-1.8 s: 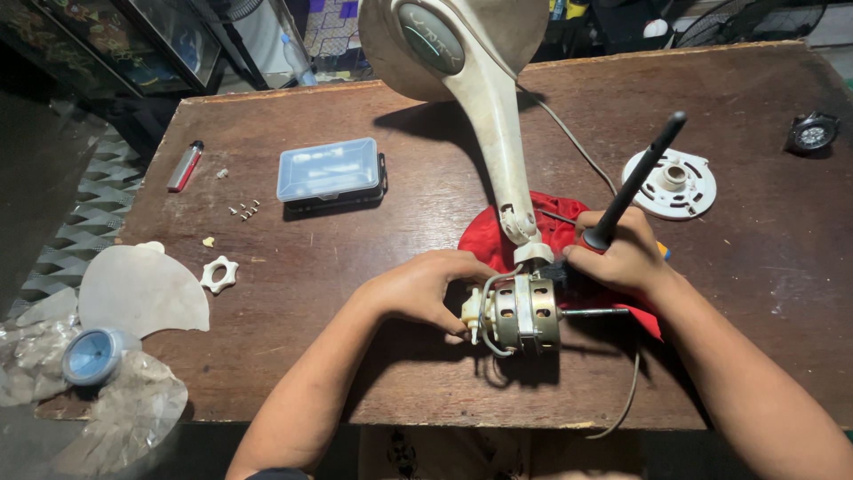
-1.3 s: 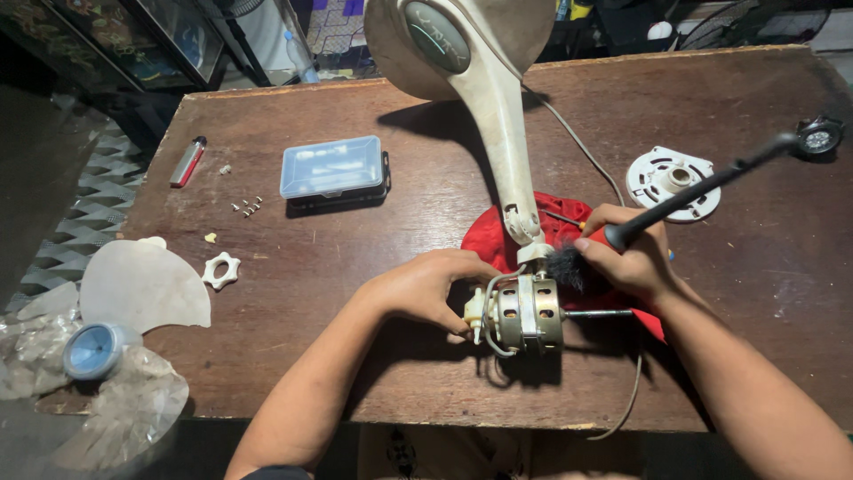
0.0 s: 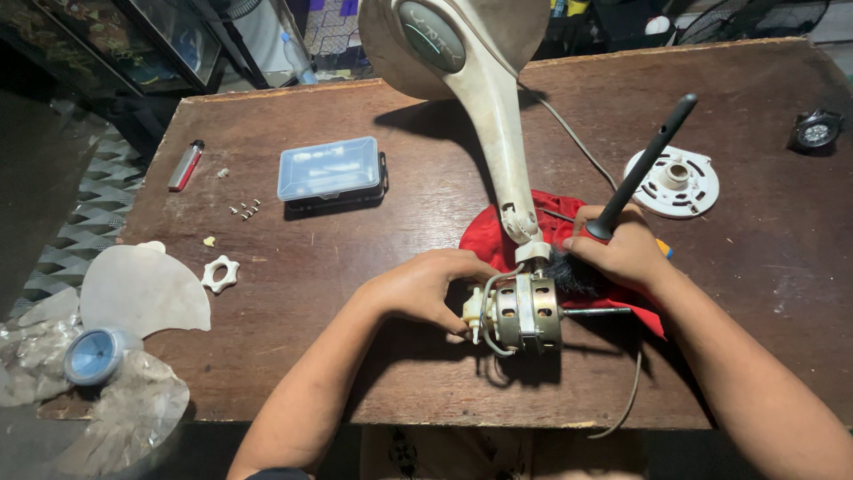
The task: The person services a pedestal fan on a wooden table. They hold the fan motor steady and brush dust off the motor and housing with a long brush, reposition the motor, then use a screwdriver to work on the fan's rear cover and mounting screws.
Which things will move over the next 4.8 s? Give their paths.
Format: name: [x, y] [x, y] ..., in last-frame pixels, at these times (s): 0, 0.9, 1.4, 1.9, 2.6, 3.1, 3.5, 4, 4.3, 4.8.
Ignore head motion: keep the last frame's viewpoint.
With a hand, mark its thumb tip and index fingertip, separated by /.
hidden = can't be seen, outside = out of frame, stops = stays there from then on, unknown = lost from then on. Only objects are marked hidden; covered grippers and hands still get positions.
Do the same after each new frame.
right hand: [568, 245]/[579, 244] [566, 257]/[568, 251] [580, 250]/[574, 241] [582, 245]/[587, 243] [587, 237]/[589, 237] [562, 262]/[566, 255] [566, 259]/[560, 247] [577, 252]/[570, 239] [580, 264]/[584, 253] [577, 261]/[584, 253]

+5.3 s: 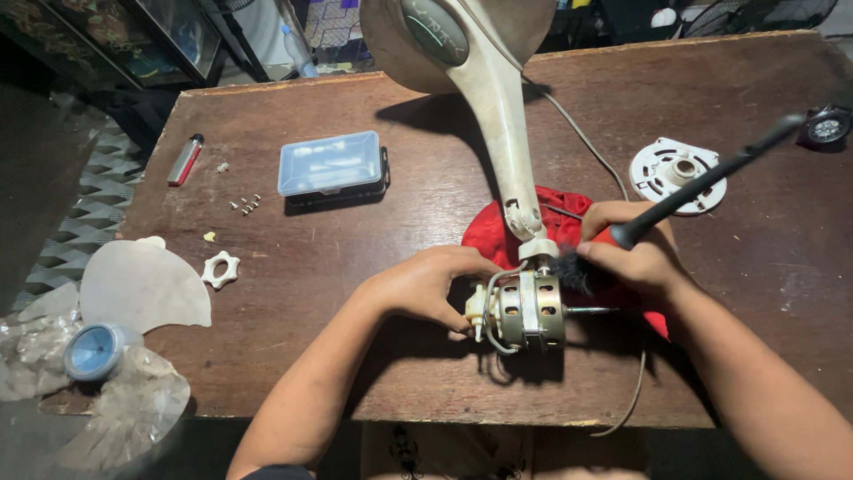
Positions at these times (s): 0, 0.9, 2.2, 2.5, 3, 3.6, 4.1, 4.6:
right hand: [583, 249]/[589, 244] [582, 258]/[589, 249] [579, 263]/[584, 253] [568, 264]/[567, 257] [582, 256]/[579, 250] [580, 259]/[582, 253] [585, 257]/[589, 253] [587, 248]/[592, 247]

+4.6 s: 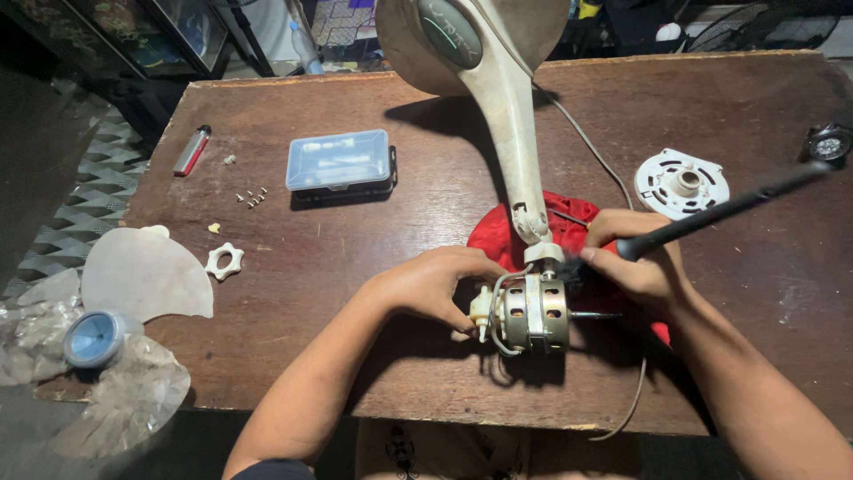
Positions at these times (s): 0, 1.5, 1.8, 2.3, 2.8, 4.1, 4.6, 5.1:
right hand: [589, 254]/[594, 254] [597, 234]/[586, 233] [573, 253]/[575, 255] [579, 247]/[581, 253] [583, 243]/[581, 247] [565, 247]/[577, 248] stops

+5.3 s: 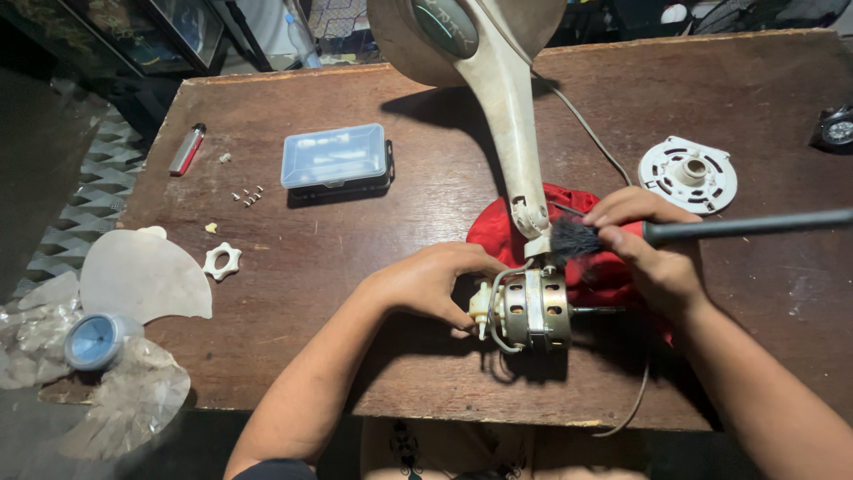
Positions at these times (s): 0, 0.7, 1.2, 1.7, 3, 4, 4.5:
right hand: [598, 238]/[596, 233] [586, 249]/[596, 251] [598, 231]/[606, 236] [597, 229]/[606, 233] [599, 229]/[606, 237] [575, 256]/[581, 256] [578, 252]/[587, 253]

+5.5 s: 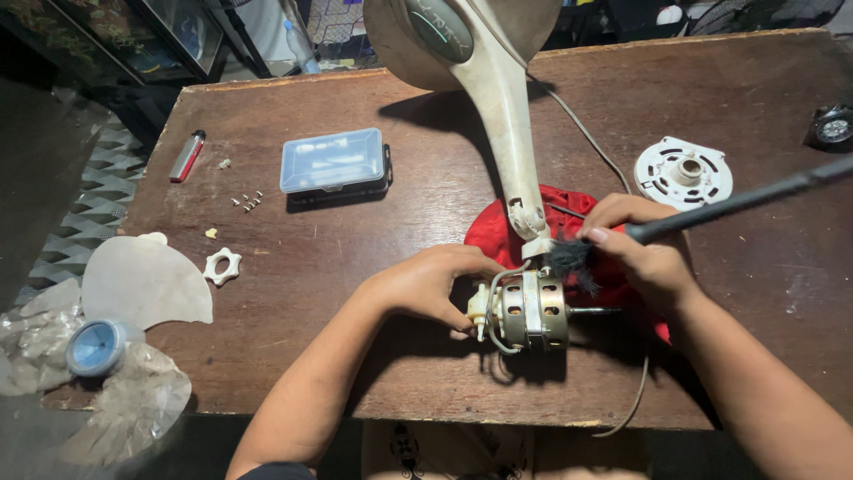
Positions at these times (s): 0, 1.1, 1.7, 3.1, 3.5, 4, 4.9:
right hand: [591, 236]/[591, 239] [589, 247]/[591, 248] [581, 249]/[580, 251] [566, 241]/[580, 244] [567, 240]/[581, 244] [568, 240]/[582, 245] [582, 256]/[575, 242]

